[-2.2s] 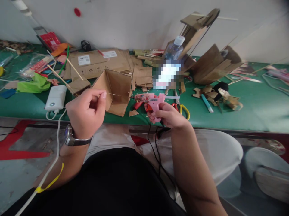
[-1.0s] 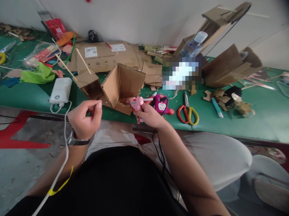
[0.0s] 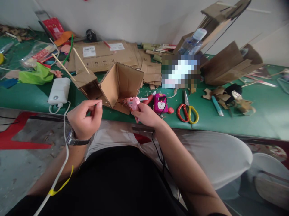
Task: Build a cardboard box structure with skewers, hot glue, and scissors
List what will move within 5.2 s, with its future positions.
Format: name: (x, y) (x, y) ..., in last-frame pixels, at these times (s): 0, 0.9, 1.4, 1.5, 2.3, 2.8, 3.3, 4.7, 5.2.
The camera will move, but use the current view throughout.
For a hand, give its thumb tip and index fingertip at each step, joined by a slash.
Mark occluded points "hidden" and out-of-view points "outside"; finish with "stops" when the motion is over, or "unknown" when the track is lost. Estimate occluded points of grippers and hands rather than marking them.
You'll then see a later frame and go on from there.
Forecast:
pink hot glue gun: (133, 104) (137, 107) (143, 104) (145, 104) (204, 100) (201, 105) (192, 102) (156, 104) (147, 118)
left hand: (100, 105)/(101, 101) (114, 94)/(114, 91) (105, 94)/(108, 89) (104, 100)/(108, 95) (117, 119)/(115, 123) (115, 113)/(111, 111) (117, 115)/(117, 117) (103, 120)/(113, 118) (115, 101)/(122, 97)
right hand: (132, 112)/(135, 112) (135, 114)/(138, 114) (139, 112)/(142, 112) (141, 112)/(144, 111) (197, 115)/(186, 106) (196, 118)/(188, 113) (184, 114)/(178, 112) (151, 114)/(154, 115) (151, 129)/(147, 125)

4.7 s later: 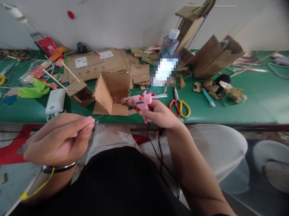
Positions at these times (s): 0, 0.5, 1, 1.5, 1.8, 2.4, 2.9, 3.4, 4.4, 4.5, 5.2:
pink hot glue gun: (141, 102) (136, 116) (153, 102) (161, 98) (163, 97) (165, 96) (168, 93) stops
open three-sided cardboard box: (112, 93) (112, 93) (112, 93) (112, 93) (112, 92) (112, 91) (112, 88) stops
left hand: (88, 122)/(91, 117) (100, 104)/(103, 99) (117, 120)/(119, 118) (125, 115)/(121, 106) (125, 110)/(125, 111) (124, 108)/(124, 103) (124, 105)/(125, 106) (124, 104)/(125, 106) (122, 107)/(122, 109) (120, 107)/(121, 108) (118, 109)/(118, 111)
right hand: (137, 112)/(141, 113) (139, 126)/(137, 123) (153, 112)/(149, 111) (158, 107)/(160, 111) (161, 107)/(163, 110) (162, 104)/(165, 108) (165, 103)/(165, 105) (164, 103)/(164, 104) (165, 102)/(168, 106) (165, 102)/(167, 106) (164, 102)/(165, 104)

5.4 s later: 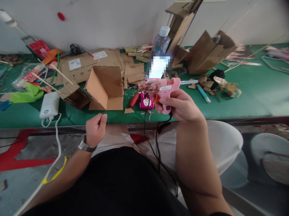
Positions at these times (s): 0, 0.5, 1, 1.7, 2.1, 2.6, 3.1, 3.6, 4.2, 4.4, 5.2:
pink hot glue gun: (161, 89) (154, 96) (156, 95) (157, 94) (157, 94) (158, 94) (159, 94) (159, 94) (159, 96) stops
left hand: (106, 115)/(105, 124) (107, 112)/(109, 108) (102, 107)/(103, 120) (114, 110)/(116, 112) (112, 107)/(110, 121) (122, 117)/(117, 117) (116, 110)/(119, 111) (118, 108)/(117, 109) (116, 106)/(113, 97) (118, 107)/(120, 105) (116, 109)/(116, 105)
right hand: (157, 100)/(158, 101) (151, 104)/(150, 104) (154, 104)/(154, 106) (154, 104)/(156, 107) (154, 104)/(160, 110) (155, 104)/(161, 109) (155, 104)/(159, 108) (157, 103)/(156, 105) (158, 105)/(159, 109) (158, 107)/(159, 110) (156, 105)/(158, 108)

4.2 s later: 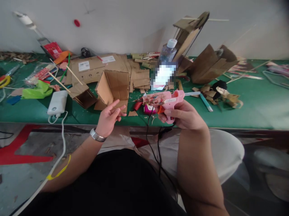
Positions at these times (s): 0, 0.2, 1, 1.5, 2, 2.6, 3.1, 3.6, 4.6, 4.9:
left hand: (122, 108)/(119, 100) (124, 109)/(125, 107) (121, 111)/(122, 107) (122, 112)/(120, 113) (121, 117)/(117, 111) (106, 116)/(102, 118) (95, 113)/(94, 108) (112, 114)/(111, 113) (129, 112)/(128, 113) (129, 111)/(127, 113)

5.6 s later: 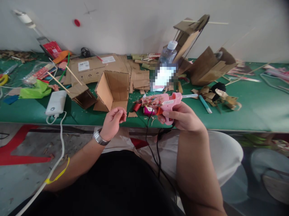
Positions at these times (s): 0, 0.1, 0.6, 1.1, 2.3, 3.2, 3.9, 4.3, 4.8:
left hand: (125, 109)/(126, 115) (123, 108)/(124, 118) (130, 115)/(127, 115) (128, 115)/(123, 117) (125, 114)/(124, 110) (123, 112)/(122, 111) (123, 112)/(122, 106) (121, 110)/(119, 108) (121, 108)/(119, 105)

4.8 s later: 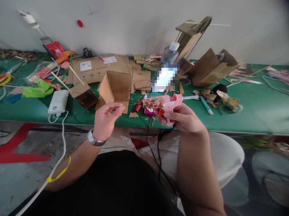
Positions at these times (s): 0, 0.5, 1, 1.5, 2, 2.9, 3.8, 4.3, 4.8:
left hand: (123, 109)/(120, 105) (123, 109)/(122, 106) (116, 105)/(117, 112) (121, 109)/(124, 110) (122, 108)/(123, 106) (121, 108)/(122, 112) (123, 108)/(124, 105) (125, 109)/(126, 107) (129, 112)/(128, 114)

